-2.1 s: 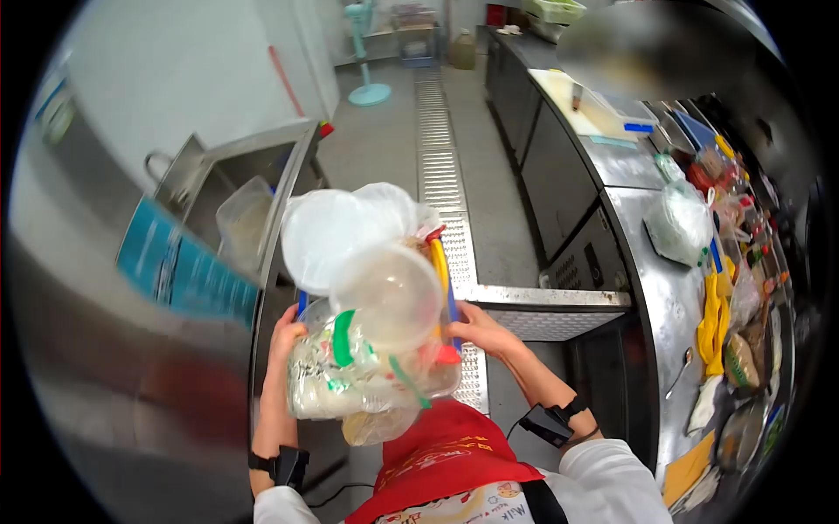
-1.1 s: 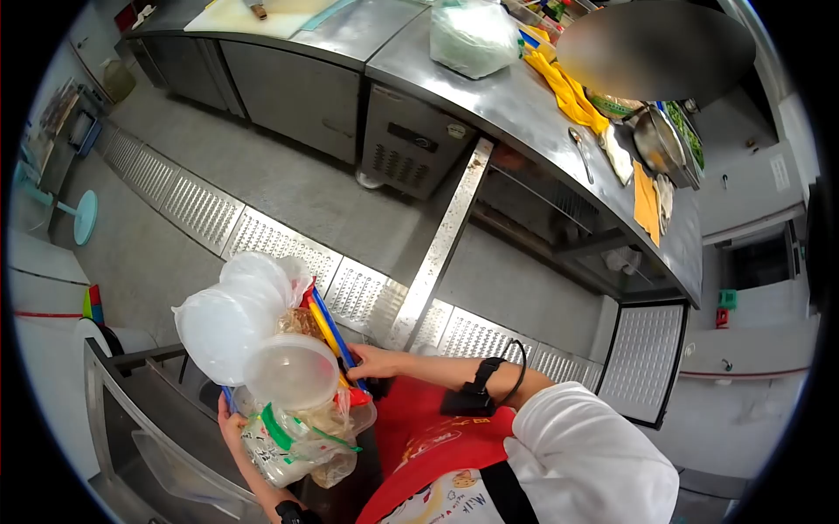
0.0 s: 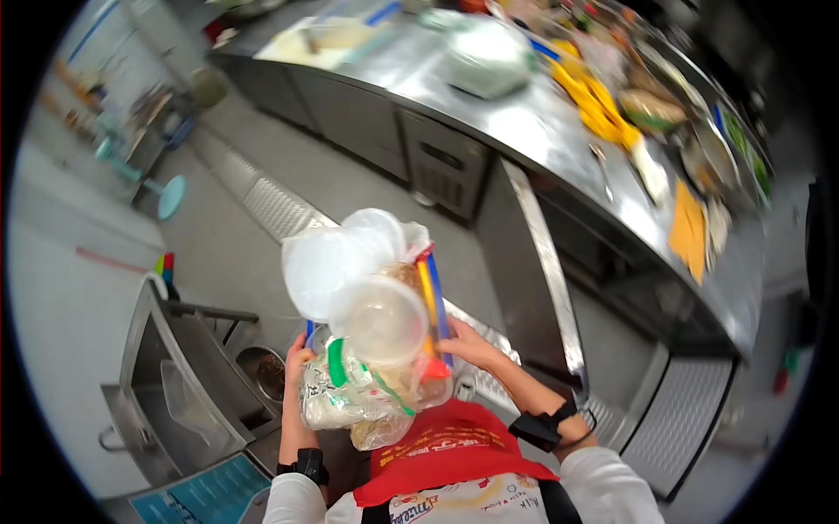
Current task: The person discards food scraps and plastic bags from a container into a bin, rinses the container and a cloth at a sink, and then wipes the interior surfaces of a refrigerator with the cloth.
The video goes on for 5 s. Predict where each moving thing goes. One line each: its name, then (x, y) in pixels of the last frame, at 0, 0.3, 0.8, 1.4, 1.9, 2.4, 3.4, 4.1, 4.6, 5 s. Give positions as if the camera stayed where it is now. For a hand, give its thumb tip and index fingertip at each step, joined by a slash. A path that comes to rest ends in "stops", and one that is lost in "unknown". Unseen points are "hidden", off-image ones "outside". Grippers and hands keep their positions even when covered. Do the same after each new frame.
clear plastic container with blue clips: (375, 341) (280, 253) (154, 207) (101, 288) (119, 320) (125, 317) (137, 303) (133, 302) (117, 297) (87, 286)
round white bin lid: hidden (118, 302) (118, 302) (118, 302) (118, 302) (116, 309) (99, 344) (143, 369) (144, 376) (144, 376)
white plastic tubs in a bag: (338, 262) (253, 201) (131, 199) (90, 328) (100, 361) (94, 347) (112, 343) (91, 312) (94, 327) (79, 314)
round clear plastic tub: (379, 320) (292, 232) (153, 186) (97, 286) (118, 318) (112, 289) (134, 273) (100, 243) (104, 253) (90, 272)
clear food packet with green print: (351, 390) (230, 281) (132, 217) (96, 271) (86, 268) (77, 253) (77, 250) (64, 261) (56, 268) (55, 243)
thin white plastic bag: (414, 240) (303, 164) (145, 150) (77, 281) (102, 349) (118, 362) (132, 358) (132, 300) (121, 331) (77, 313)
brown-stained plastic bag: (406, 278) (288, 285) (158, 288) (91, 287) (106, 322) (99, 307) (113, 299) (90, 278) (90, 288) (79, 285)
red and yellow food packet: (427, 308) (294, 190) (149, 153) (81, 257) (83, 287) (83, 288) (87, 289) (82, 282) (70, 291) (54, 262)
left hand: (312, 356)/(315, 330) (231, 286)/(234, 267) (139, 253)/(139, 247) (111, 324)/(111, 335) (109, 320)/(113, 339) (109, 302)/(116, 322) (127, 295)/(131, 308) (111, 282)/(120, 290) (103, 286)/(110, 298) (90, 278)/(94, 300)
right hand: (436, 345)/(430, 326) (335, 244)/(334, 240) (168, 165)/(172, 170) (94, 248)/(97, 256) (101, 268)/(109, 274) (122, 276)/(126, 275) (84, 331)/(89, 331) (127, 367)/(131, 367) (89, 319)/(96, 326) (83, 261)/(87, 283)

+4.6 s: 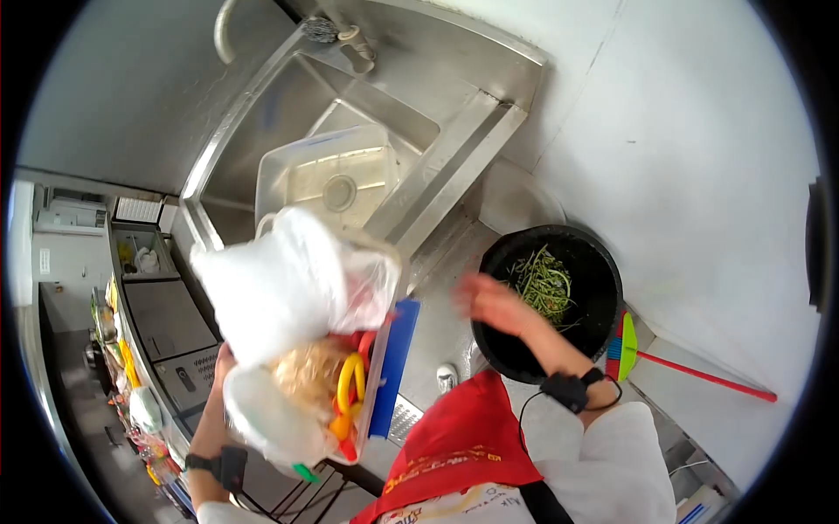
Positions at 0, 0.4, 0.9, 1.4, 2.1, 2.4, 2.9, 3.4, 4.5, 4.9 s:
clear plastic container with blue clips: (321, 347) (342, 383) (524, 399) (545, 373) (542, 366) (543, 369) (549, 374) (540, 380) (499, 383) (436, 411)
white plastic tubs in a bag: (269, 288) (316, 313) (569, 324) (611, 292) hidden hidden hidden hidden hidden hidden
round clear plastic tub: (269, 417) (353, 362) (536, 344) hidden hidden hidden hidden hidden hidden hidden
clear food packet with green print: (299, 469) (312, 387) (471, 362) (529, 304) (558, 269) stops
thin white plastic bag: (367, 286) (440, 308) (601, 360) (585, 344) (565, 326) (575, 324) (579, 327) (571, 331) (580, 324) (573, 322)
brown-stained plastic bag: (312, 373) (383, 316) hidden hidden hidden hidden (567, 289) (539, 298) stops
red and yellow food packet: (351, 386) (422, 322) (488, 337) (533, 345) (551, 325) (558, 317) stops
left hand: (244, 359)/(246, 340) (263, 385)/(262, 341) (488, 361)/(497, 343) (552, 296)/(540, 316) (551, 304)/(548, 309) (567, 292)/(562, 299) (585, 294)/(575, 304) (580, 305)/(568, 313) (453, 415)/(443, 404) (404, 454)/(403, 439)
right hand: (475, 295)/(459, 280) (398, 448)/(414, 395) (559, 431)/(558, 416) (583, 371)/(571, 366) (565, 371)/(562, 366) (554, 369)/(554, 366) (551, 380)/(549, 380) (539, 379)/(533, 381) (619, 340)/(629, 328) (577, 336)/(598, 309)

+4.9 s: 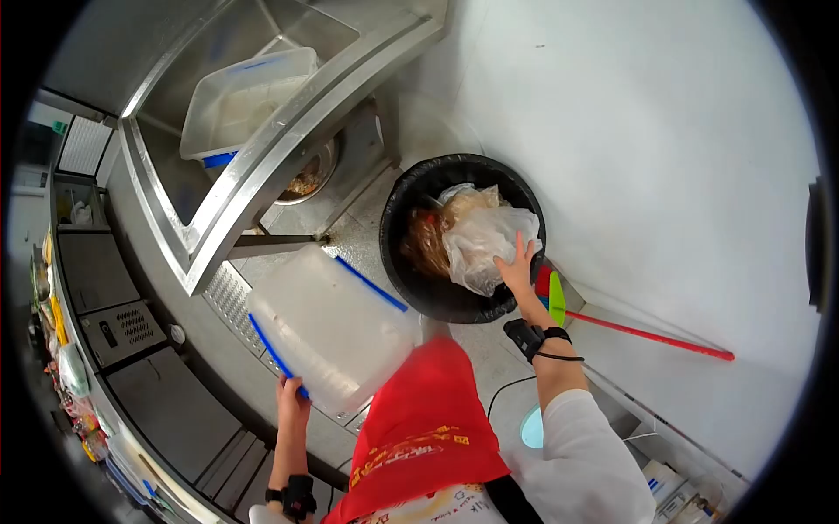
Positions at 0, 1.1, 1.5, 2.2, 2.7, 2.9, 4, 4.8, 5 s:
clear plastic container with blue clips: (334, 330) (334, 314) (333, 312) (335, 305) (340, 314) (341, 314) (340, 305) stops
thin white plastic bag: (489, 245) (468, 272) (462, 288) (454, 301) (452, 309) (451, 311) (439, 307) (451, 242) (432, 216)
brown-stained plastic bag: (433, 236) (433, 236) (432, 265) (428, 270) (428, 270) (428, 270) (429, 253) stops
red and yellow food packet: (478, 263) (478, 263) (478, 263) (478, 263) (478, 263) (478, 263) (485, 247) (480, 251) (478, 251)
left hand: (298, 379)/(299, 364) (305, 360)/(310, 352) (306, 351)/(311, 345) (303, 340)/(308, 336) (311, 344)/(315, 341) stops
right hand: (495, 261)/(516, 233) (488, 275)/(487, 267) (429, 292)/(431, 271) (478, 278)/(475, 278) (481, 271)/(481, 271) (481, 269)/(480, 270) (465, 247)/(475, 243) (474, 226)/(473, 212) (445, 242)/(448, 213)

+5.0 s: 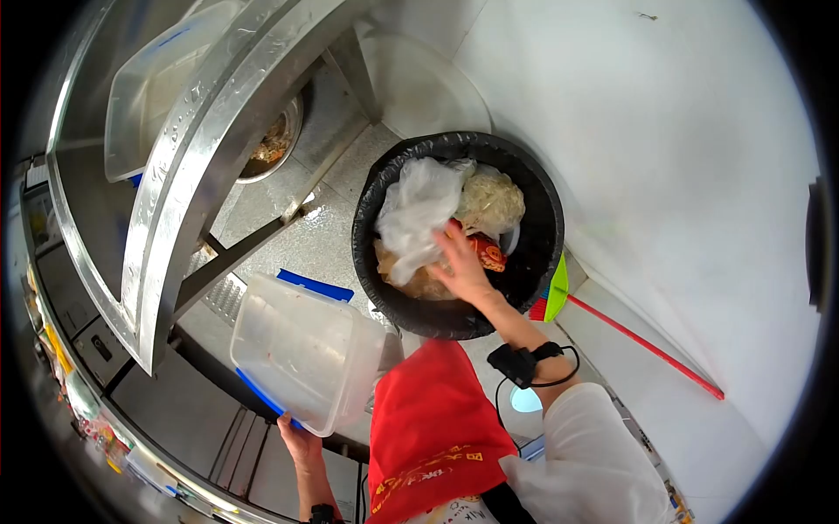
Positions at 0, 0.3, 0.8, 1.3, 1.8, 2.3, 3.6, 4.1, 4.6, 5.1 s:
clear plastic container with blue clips: (308, 354) (309, 352) (309, 348) (311, 359) (293, 389) (244, 460) (117, 394) (79, 360) (101, 384) (95, 376)
round white bin lid: (422, 89) (422, 89) (421, 89) (423, 95) (466, 114) (464, 277) (360, 247) stops
left hand: (286, 414)/(291, 396) (288, 414)/(293, 395) (292, 412)/(296, 394) (296, 421)/(300, 404) (286, 438)/(288, 417) (252, 492)/(249, 475) (137, 437)/(136, 419) (95, 411)/(98, 394) (122, 436)/(123, 422) (117, 431)/(117, 416)
right hand: (435, 268)/(440, 231) (449, 225)/(455, 206) (457, 106)/(476, 89) (451, 91)/(457, 77) (579, 200)/(579, 160) (476, 388)/(465, 379) unknown

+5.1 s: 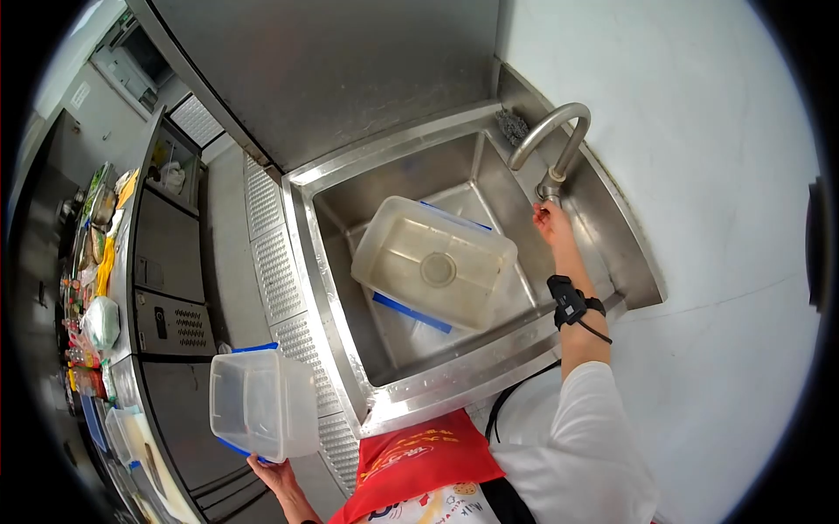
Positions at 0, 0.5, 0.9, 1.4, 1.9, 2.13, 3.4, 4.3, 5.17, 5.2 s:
clear plastic container with blue clips: (262, 403) (265, 400) (266, 405) (256, 403) (352, 280) (419, 269) (431, 252) stops
left hand: (252, 452)/(254, 439) (256, 452)/(258, 440) (257, 456)/(260, 449) (249, 456)/(248, 442) (277, 362)/(279, 348) (352, 318)/(348, 314) (277, 377)/(291, 368) (287, 517)/(293, 517) (181, 458)/(182, 455) (176, 454)/(176, 450)
right hand: (543, 203)/(541, 204) (525, 211)/(518, 217) (487, 172)/(482, 182) (487, 167)/(488, 178) (492, 173)/(496, 184) (483, 180)/(486, 183) (481, 175)/(486, 181) (363, 294)/(362, 281) (176, 315)/(183, 300) (173, 313)/(179, 297)

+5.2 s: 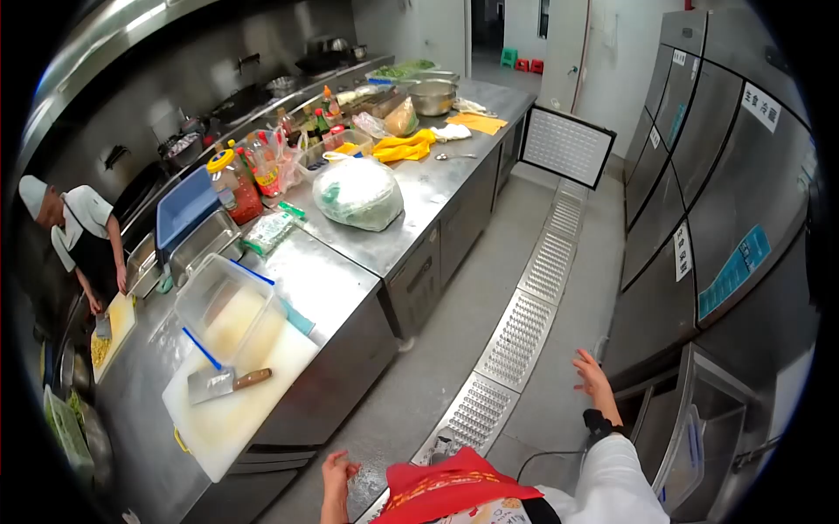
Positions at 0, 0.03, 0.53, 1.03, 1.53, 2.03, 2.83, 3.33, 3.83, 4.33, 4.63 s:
white cloth with gray trim: (472, 110) (472, 110) (472, 110) (472, 110) (472, 110) (473, 107) (484, 116) (487, 124) (483, 116) (483, 128) (499, 139)
left hand: (345, 461)/(345, 454) (344, 453)/(344, 444) (389, 278)/(393, 271) (476, 171)/(480, 175) (491, 127)/(493, 131) (482, 110)/(482, 112) (483, 97)/(481, 101) (481, 107)/(479, 110) (482, 103)/(482, 104) (484, 109)/(482, 115) (492, 122)/(488, 128)
right hand: (574, 363)/(579, 351) (569, 357)/(576, 344) (576, 325)/(580, 326) (606, 306)/(602, 313) (557, 140)/(557, 142) (488, 105)/(487, 100) (491, 92)/(482, 95) (495, 110)/(493, 111) (494, 101)/(485, 97) (477, 93)/(469, 85) (470, 104)/(464, 96)

